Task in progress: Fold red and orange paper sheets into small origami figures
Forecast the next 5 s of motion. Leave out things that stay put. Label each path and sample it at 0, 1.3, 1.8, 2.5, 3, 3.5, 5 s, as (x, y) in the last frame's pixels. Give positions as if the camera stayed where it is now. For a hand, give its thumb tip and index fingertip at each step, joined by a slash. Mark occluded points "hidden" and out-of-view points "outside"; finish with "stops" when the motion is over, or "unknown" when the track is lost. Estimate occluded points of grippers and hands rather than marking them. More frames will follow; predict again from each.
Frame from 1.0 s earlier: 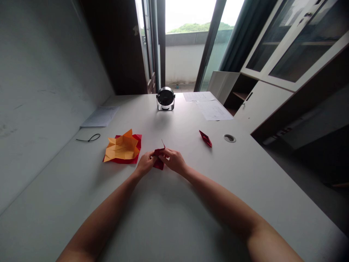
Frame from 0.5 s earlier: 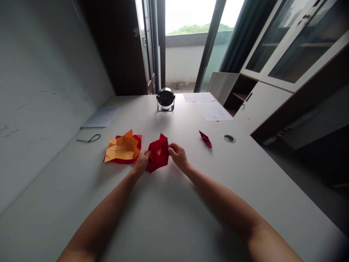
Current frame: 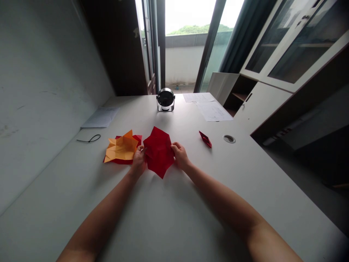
red origami paper: (159, 152) (158, 147) (140, 148) (123, 149) (121, 148) (118, 148) (118, 149)
red origami paper: (206, 139) (206, 139) (206, 139) (206, 139) (206, 139) (204, 138) (159, 157)
left hand: (147, 147)/(145, 147) (139, 143)/(138, 145) unknown
right hand: (171, 146)/(172, 148) (174, 143)/(176, 146) (168, 147)/(168, 149) (168, 147)/(168, 150) (167, 148)/(167, 150) (201, 137)/(204, 134) (167, 157)/(161, 151)

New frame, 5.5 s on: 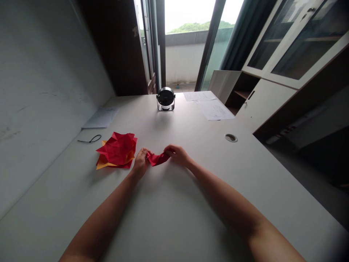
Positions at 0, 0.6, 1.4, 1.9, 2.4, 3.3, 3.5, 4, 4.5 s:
left hand: (148, 149)/(149, 153) (160, 159)/(160, 156) (160, 157)/(163, 160) (156, 153)/(157, 155) (156, 154)/(158, 154) (156, 154)/(158, 153) (155, 153)/(157, 153) (149, 150)/(151, 152) (150, 150)/(147, 148)
right hand: (167, 152)/(164, 152) (167, 149)/(166, 149) (165, 150)/(166, 154) (171, 144)/(172, 147) (172, 144)/(174, 146) (165, 152)/(160, 149) (166, 151)/(164, 153) (172, 144)/(173, 144) (168, 147)/(169, 149)

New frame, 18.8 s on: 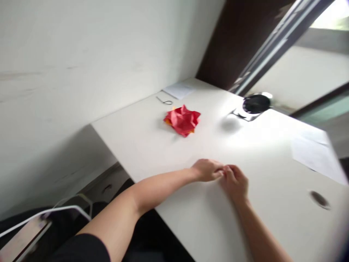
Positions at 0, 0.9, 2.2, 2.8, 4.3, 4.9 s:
left hand: (223, 178)/(225, 178) (222, 170)/(222, 172) (212, 158)/(218, 152) (215, 160)/(221, 146) (216, 160)/(220, 148) unknown

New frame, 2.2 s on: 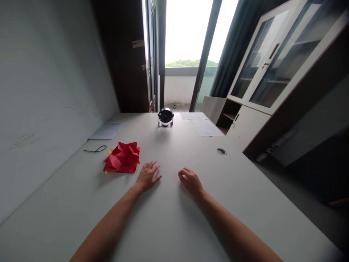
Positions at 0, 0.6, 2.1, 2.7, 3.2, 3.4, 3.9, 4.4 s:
left hand: (160, 176)/(161, 167) (164, 174)/(161, 159) (164, 174)/(161, 161) unknown
right hand: (179, 175)/(178, 176) (173, 171)/(173, 159) unknown

